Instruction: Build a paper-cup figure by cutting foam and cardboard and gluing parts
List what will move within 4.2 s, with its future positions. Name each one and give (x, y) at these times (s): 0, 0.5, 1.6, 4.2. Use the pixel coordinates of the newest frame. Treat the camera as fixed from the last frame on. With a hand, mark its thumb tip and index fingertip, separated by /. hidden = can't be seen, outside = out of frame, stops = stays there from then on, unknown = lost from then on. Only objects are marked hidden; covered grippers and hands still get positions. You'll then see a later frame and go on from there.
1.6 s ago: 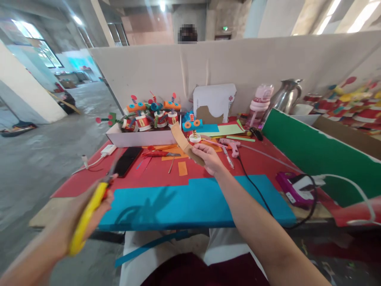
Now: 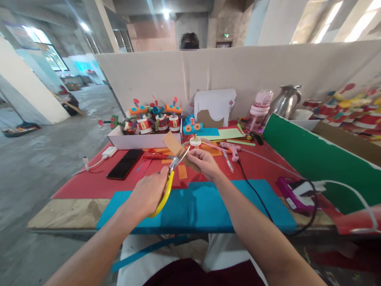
scissors with red and yellow handles: (168, 180) (169, 180) (87, 189) (72, 196)
brown cardboard strip: (186, 158) (186, 158) (193, 166) (200, 156)
left hand: (162, 185)/(167, 179) (163, 187)/(167, 181) (91, 192)/(90, 183) (195, 159)/(192, 167)
right hand: (187, 155)/(187, 158) (187, 156)/(188, 159) (187, 163)/(190, 167) (195, 149)/(196, 153)

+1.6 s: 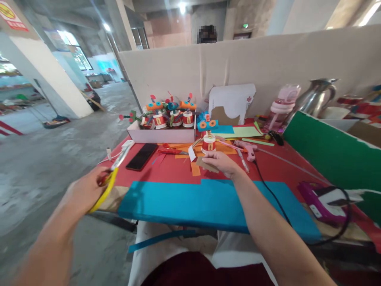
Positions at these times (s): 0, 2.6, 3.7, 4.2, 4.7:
scissors with red and yellow handles: (111, 176) (98, 181) stops
brown cardboard strip: (207, 164) (214, 153) (214, 152) (207, 151) (199, 150)
small white-backed cardboard piece: (192, 153) hidden (182, 164) (178, 164) (178, 164)
left hand: (113, 180)/(112, 172) (211, 156)/(207, 164) (183, 169)/(188, 163) (191, 154)/(199, 151) (196, 146)/(193, 149)
right hand: (201, 160)/(203, 164) (209, 147)/(210, 151) (212, 144)/(214, 148) (206, 148)/(206, 147) (209, 143)/(199, 152)

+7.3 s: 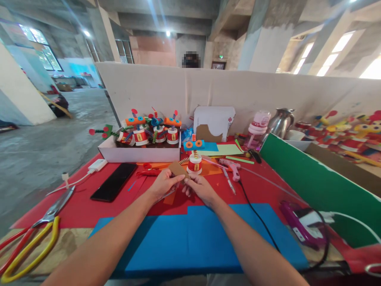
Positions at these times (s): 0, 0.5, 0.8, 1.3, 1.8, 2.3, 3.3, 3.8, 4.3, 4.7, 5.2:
left hand: (188, 176)/(181, 181) (185, 175)/(175, 184) (187, 175)/(180, 183) (185, 174)/(176, 187) (188, 178)/(180, 187) (187, 175)/(176, 187) (187, 174)/(178, 186) (185, 174)/(177, 179) (187, 176)/(181, 179) (185, 174)/(180, 179) (186, 175)/(178, 180)

